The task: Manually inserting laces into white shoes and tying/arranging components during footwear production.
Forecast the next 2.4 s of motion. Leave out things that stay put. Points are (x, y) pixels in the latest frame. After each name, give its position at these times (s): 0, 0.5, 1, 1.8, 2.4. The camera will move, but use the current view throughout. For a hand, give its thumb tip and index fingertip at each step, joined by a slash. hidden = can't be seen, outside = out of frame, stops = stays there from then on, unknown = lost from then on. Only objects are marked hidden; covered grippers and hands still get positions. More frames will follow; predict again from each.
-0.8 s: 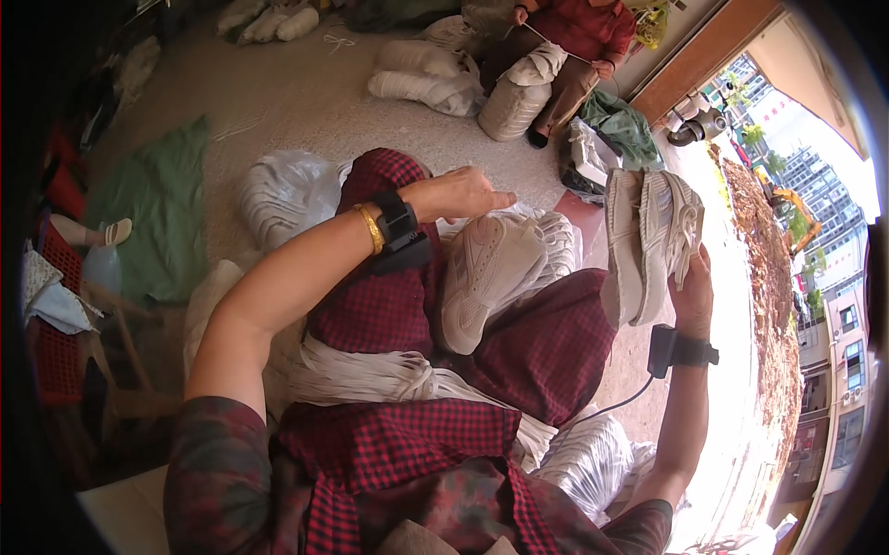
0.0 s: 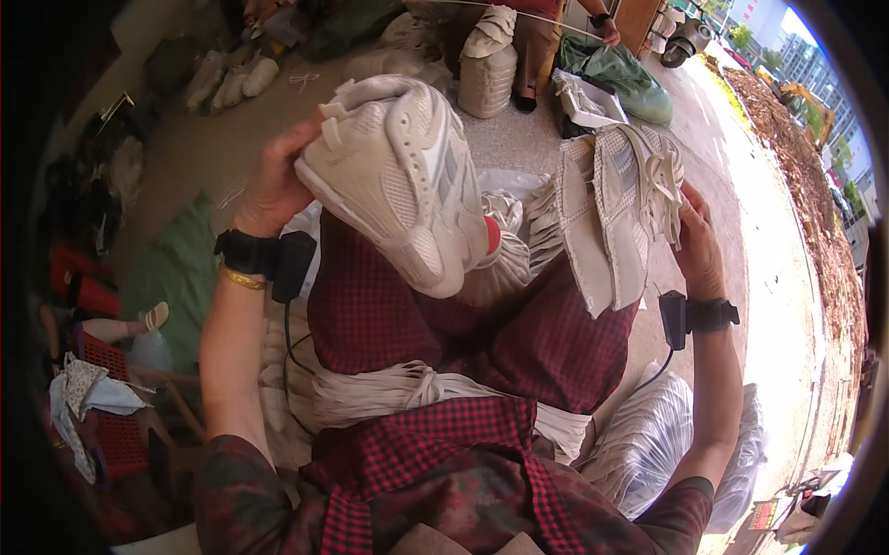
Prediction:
stack of laced white shoe uppers: (618, 215) (492, 276) hidden hidden hidden
stack of unlaced white shoe uppers: (400, 180) (375, 221) (485, 246) (490, 263) (494, 270)
left hand: (303, 122)/(351, 110) (276, 143)/(317, 130) (488, 143)/(504, 162) (491, 219)/(484, 172) (507, 222)/(503, 173)
right hand: (678, 192)/(659, 173) (496, 241)/(493, 217) (550, 234)/(547, 218) (526, 222)/(536, 190) (523, 218)/(536, 204)

